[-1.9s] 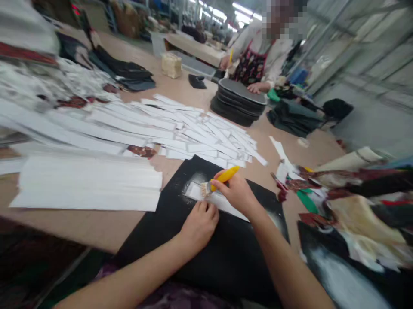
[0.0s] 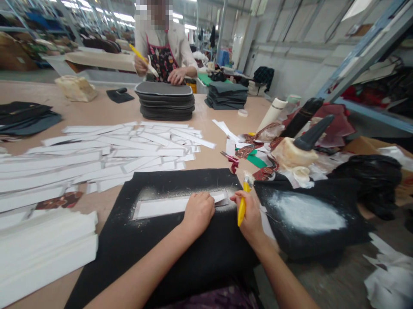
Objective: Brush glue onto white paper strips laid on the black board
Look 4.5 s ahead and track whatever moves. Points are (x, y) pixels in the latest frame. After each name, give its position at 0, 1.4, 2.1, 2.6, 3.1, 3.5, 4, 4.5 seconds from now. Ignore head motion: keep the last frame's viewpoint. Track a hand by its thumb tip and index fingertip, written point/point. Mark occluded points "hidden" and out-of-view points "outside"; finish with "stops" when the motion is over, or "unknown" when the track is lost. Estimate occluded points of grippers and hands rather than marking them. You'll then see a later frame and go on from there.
yellow-handled glue brush: (244, 202) (217, 182) (230, 185) (224, 188) (219, 191) (218, 194) stops
red patterned strip with white paper backing: (181, 205) (176, 204) (182, 203) (110, 194) outside outside stops
red patterned strip with grey back: hidden hidden hidden (163, 203) (176, 202) (185, 200) (184, 204) (186, 204)
left hand: (213, 203)/(211, 207) (188, 196)/(191, 198) (204, 207)/(210, 209) outside outside (182, 204)/(178, 182) (142, 207)/(158, 196) (137, 224)/(148, 211)
right hand: (239, 200)/(235, 194) (204, 182)/(209, 176) (222, 186)/(225, 181) unknown

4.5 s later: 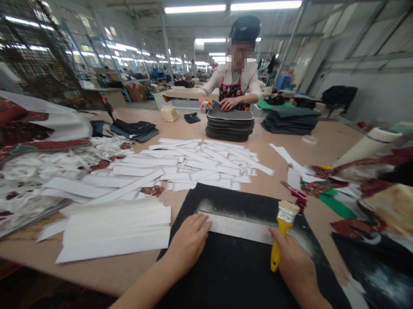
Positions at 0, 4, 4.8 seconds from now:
yellow-handled glue brush: (281, 233) hidden (254, 209)

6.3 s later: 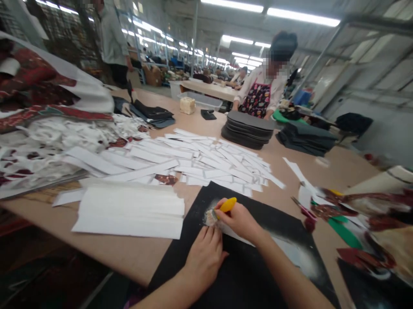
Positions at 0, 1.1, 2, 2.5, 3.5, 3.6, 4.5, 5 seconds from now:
yellow-handled glue brush: (221, 210) (192, 231) (183, 235) (221, 238) (309, 249) (307, 248) (305, 246) (338, 262)
white paper strip: hidden (136, 229) (107, 224) (140, 172) (251, 237) (250, 237) (249, 237) (239, 233)
left hand: (229, 250)/(224, 233) (167, 237)/(174, 236) unknown
right hand: (220, 210)/(218, 210) (188, 235)/(180, 231) (185, 239)/(174, 234) (199, 250)/(204, 224) (295, 252)/(293, 243) (293, 251)/(292, 242) (308, 257)/(291, 238) (322, 250)/(317, 254)

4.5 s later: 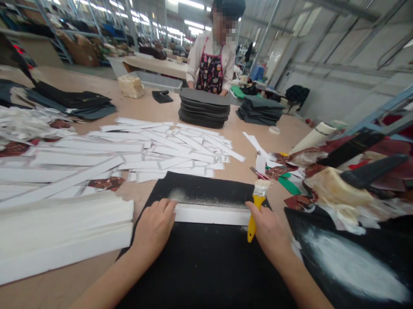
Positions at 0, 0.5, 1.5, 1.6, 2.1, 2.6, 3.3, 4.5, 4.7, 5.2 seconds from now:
yellow-handled glue brush: (256, 208) (279, 212) (173, 191) (183, 197) (298, 219) (295, 224) (261, 214) (251, 208) stops
red patterned strip with grey back: (212, 207) (212, 207) (212, 207) (212, 207) (212, 207) (212, 207) (211, 212) outside (10, 180) (10, 180)
white paper strip: (212, 215) (202, 215) (202, 215) (202, 215) (202, 215) (202, 215) (207, 213) outside (9, 180) (9, 180)
red patterned strip with grey back: hidden hidden hidden hidden hidden hidden (241, 216) (210, 210) (205, 209) (208, 214)
left hand: (173, 213)/(176, 205) (180, 231)/(190, 221) (202, 238)/(204, 228) (200, 237)/(204, 226) (234, 226)/(234, 227) (256, 215)/(255, 218) (235, 193)/(230, 192) outside (114, 159)/(106, 145) (176, 210)/(178, 185)
right hand: (258, 216)/(246, 204) (267, 207)/(265, 211) (164, 197)/(168, 197) (183, 198)/(185, 199) (293, 214)/(289, 211) (291, 222)/(286, 214) (254, 218)/(253, 212) unknown

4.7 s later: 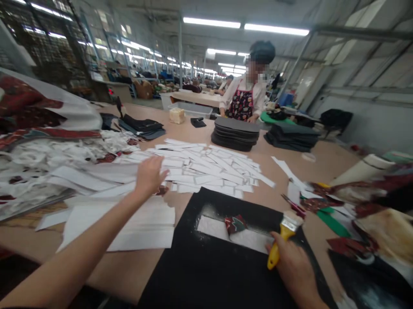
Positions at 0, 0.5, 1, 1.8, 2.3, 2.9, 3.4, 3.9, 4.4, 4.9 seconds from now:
yellow-handled glue brush: (283, 237) (284, 238) (233, 218) (312, 244) (200, 238) (182, 231) (172, 238) (206, 230) (297, 247) (294, 246)
white paper strip: hidden hidden hidden hidden (116, 243) (117, 244) (54, 245) (154, 229) (243, 234) (254, 230)
left hand: (170, 171)/(166, 160) (210, 223)/(214, 200) (209, 242)/(213, 233) (210, 242)/(212, 235) (169, 247)/(170, 242) (159, 244)/(164, 244) unknown
right hand: (270, 243)/(272, 233) (272, 244)/(273, 235) (228, 217)/(226, 215) (310, 240)/(308, 245) (200, 240)/(190, 236) (177, 237)/(170, 233) (172, 243)/(164, 241) (182, 260)/(191, 222) (284, 252)/(282, 243) (290, 258)/(276, 241)

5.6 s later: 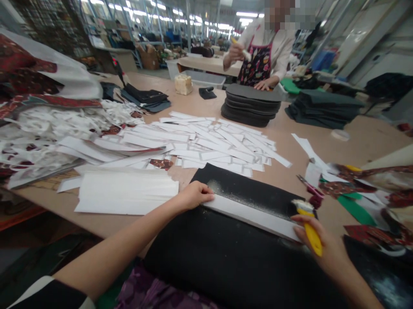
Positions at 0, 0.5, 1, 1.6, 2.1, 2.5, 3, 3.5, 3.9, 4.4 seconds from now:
yellow-handled glue brush: (308, 225) (302, 222) (306, 224) (301, 224) (266, 211) (332, 244) (221, 193) (213, 186) (308, 204) (366, 247)
white paper strip: (252, 215) (249, 215) (244, 213) (240, 213) (236, 211) stops
left hand: (214, 198)/(214, 197) (211, 198)/(211, 195) (211, 196)/(209, 195) (211, 195)/(209, 195) (219, 216)/(228, 214) (215, 220)/(228, 214) (232, 229)/(237, 218) (231, 229)/(235, 221) (225, 225)/(235, 218) (284, 229)/(280, 232)
right hand: (296, 226)/(294, 221) (287, 227)/(288, 220) (295, 228)/(290, 220) (298, 236)/(287, 218) (257, 212)/(251, 202) (331, 236)/(321, 234) (218, 191)/(218, 192) (210, 182)/(213, 185) (291, 204)/(293, 210) (367, 242)/(352, 234)

